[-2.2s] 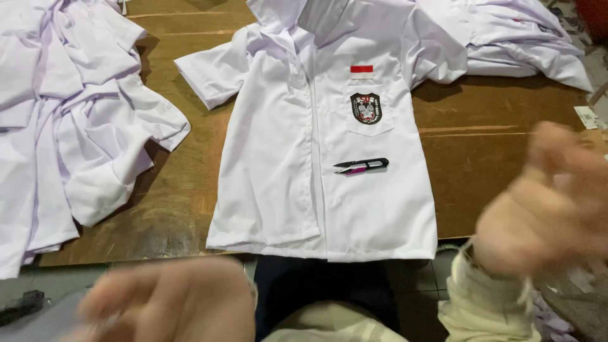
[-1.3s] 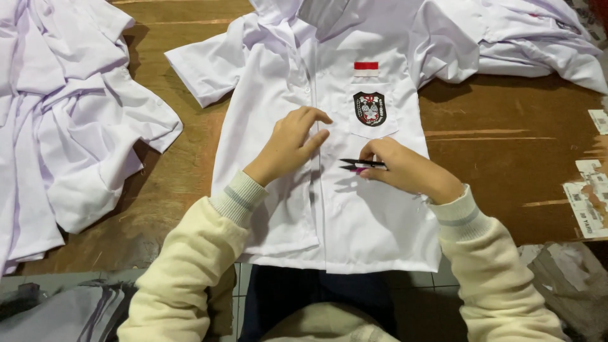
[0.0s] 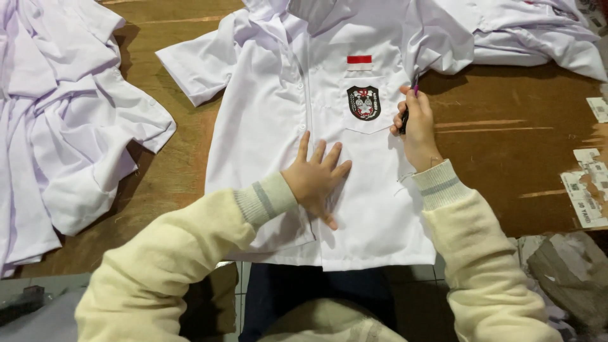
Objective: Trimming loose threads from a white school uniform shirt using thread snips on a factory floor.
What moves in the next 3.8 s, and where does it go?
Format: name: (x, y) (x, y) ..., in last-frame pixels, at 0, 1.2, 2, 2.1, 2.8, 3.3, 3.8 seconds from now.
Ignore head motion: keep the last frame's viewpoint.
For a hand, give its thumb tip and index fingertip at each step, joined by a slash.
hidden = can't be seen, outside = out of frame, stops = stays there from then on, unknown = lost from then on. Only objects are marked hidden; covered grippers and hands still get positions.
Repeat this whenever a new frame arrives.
black and magenta thread snips: (412, 95) (420, 105) (428, 108) (425, 111) (346, 155) (341, 149) (262, 35)
left hand: (341, 228)/(352, 166) (327, 95)/(329, 77) (275, 236)/(274, 232) (273, 233)/(275, 230) (252, 258)/(238, 233) (230, 281)/(230, 257) (189, 72)/(169, 66)
right hand: (411, 89)/(402, 91) (400, 119)/(419, 105) (405, 118)/(425, 106) (396, 119)/(413, 114) (326, 173)/(340, 164) (337, 168)/(348, 156) (264, 56)/(276, 33)

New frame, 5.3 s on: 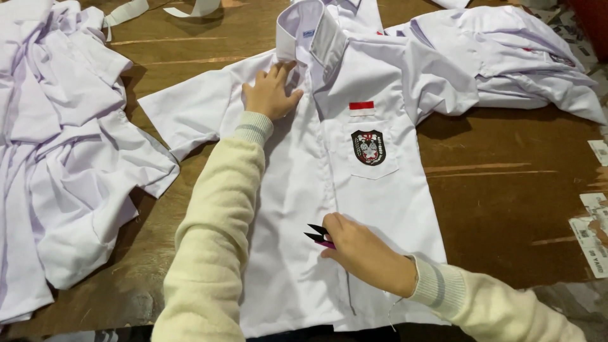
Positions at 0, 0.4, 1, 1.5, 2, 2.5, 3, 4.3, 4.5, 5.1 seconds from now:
black and magenta thread snips: (323, 237) (330, 306) outside (389, 288) (367, 195) (363, 216) (362, 234) (353, 239) (359, 228) (361, 218)
left hand: (301, 89)/(293, 63) (302, 95)/(297, 71) (302, 96)/(296, 72) (288, 128)/(292, 120) (332, 254)/(336, 247) (334, 245)/(331, 242) (332, 236)/(330, 231) (331, 235)/(328, 231) (328, 230)/(325, 227) outside
right hand: (324, 255)/(331, 238) (330, 320)/(337, 296) (344, 311)/(350, 323) (371, 299)/(384, 278) (358, 204)/(359, 190) (353, 223)/(348, 205) (354, 245)/(348, 230) (346, 247)/(343, 239) (350, 236)/(345, 225) (353, 223)/(352, 214)

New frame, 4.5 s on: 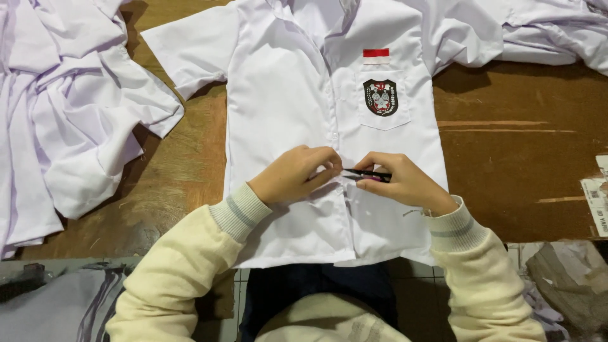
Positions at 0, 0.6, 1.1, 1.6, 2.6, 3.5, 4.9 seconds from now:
black and magenta thread snips: (368, 175) (371, 164) (371, 161) (370, 161) (377, 216) (358, 221) (400, 213)
left hand: (337, 172)/(335, 169) (171, 292)/(170, 296) (314, 265)/(313, 259) (354, 254)/(336, 243) (340, 238)/(335, 241) (337, 217)/(331, 213) (184, 295)/(187, 302)
right hand: (358, 182)/(354, 171) (363, 169)/(361, 162) (363, 166)/(362, 158) (363, 167)/(362, 155) (365, 221)/(361, 202) (354, 226)/(355, 216) (386, 216)/(390, 204)

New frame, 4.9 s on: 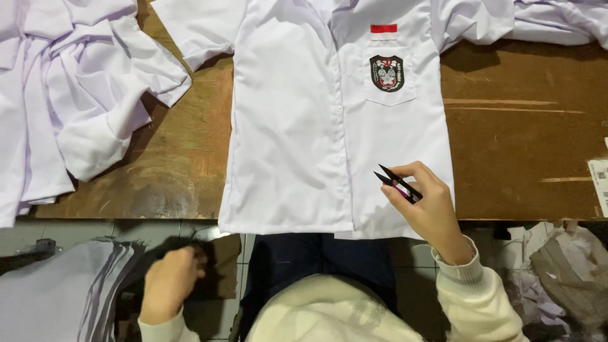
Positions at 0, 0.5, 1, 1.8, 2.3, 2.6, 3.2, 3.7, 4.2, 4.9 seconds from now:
black and magenta thread snips: (399, 184) (411, 181) (368, 211) (393, 123) (367, 100) (356, 111) stops
left hand: (187, 263)/(190, 269) (207, 245)/(188, 266) (276, 202)/(289, 183) (328, 115)/(325, 109) (328, 110)/(326, 106) (329, 107)/(327, 103) stops
right hand: (386, 187)/(390, 175) (399, 182)/(402, 170) (349, 214)/(362, 213) (380, 132)/(383, 110) (358, 105)/(359, 91) (353, 117)/(352, 104) (346, 114)/(346, 106) stops

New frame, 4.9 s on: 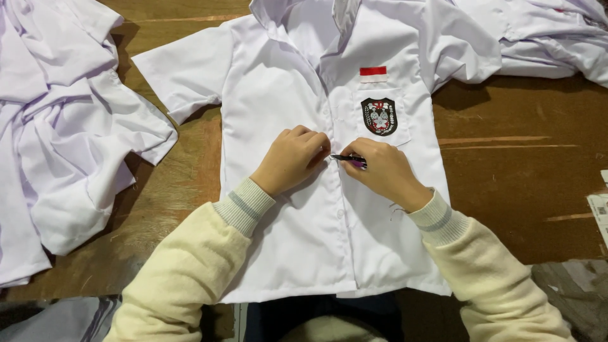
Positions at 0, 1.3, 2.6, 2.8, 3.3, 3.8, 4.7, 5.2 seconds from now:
black and magenta thread snips: (350, 160) (368, 138) (401, 146) (454, 198) (483, 214) (440, 134) (359, 106) (364, 106)
white uniform shirt with crest and flag patch: (333, 147) (333, 146) (331, 151) (331, 150) (335, 157) (336, 161) (337, 153) (337, 153)
left hand: (325, 156)/(325, 150) (161, 312)/(150, 318) (220, 268)/(216, 239) (227, 278)/(234, 250) (228, 299)/(210, 261) (298, 171)/(300, 157) (335, 120)/(329, 111) (331, 109)/(328, 107)
right hand: (347, 164)/(346, 156) (359, 141)/(361, 131) (382, 159)/(406, 155) (429, 203)/(461, 199) (460, 224)/(483, 214) (422, 134)/(421, 134) (361, 94)/(354, 95) (356, 111)/(361, 102)

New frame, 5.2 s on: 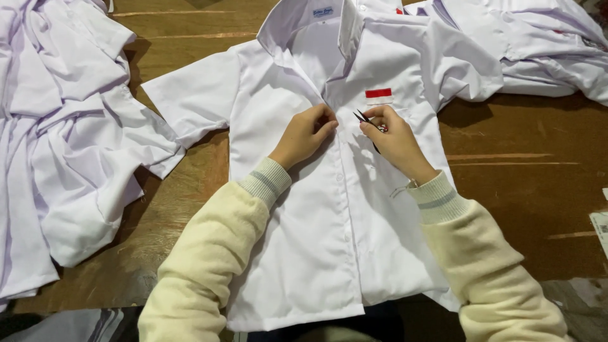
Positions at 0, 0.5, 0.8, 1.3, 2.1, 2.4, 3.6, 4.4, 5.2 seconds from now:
black and magenta thread snips: (369, 122) (353, 138) (349, 138) (347, 137) (358, 127) (359, 124) (342, 157) (342, 153) (360, 91)
left hand: (336, 124)/(333, 122) (335, 120)/(332, 121) (335, 120)/(331, 120) (337, 123)/(332, 122) (304, 89)/(307, 91) (231, 339)/outside (308, 93)/(313, 76) (320, 108)/(322, 87) (334, 112)/(329, 95)
right hand: (361, 126)/(365, 117) (343, 143)/(347, 130) (340, 141)/(344, 131) (341, 141)/(344, 133) (351, 130)/(354, 124) (356, 126)/(356, 125) (340, 177)/(344, 160) (334, 171)/(342, 157) (351, 95)/(355, 89)

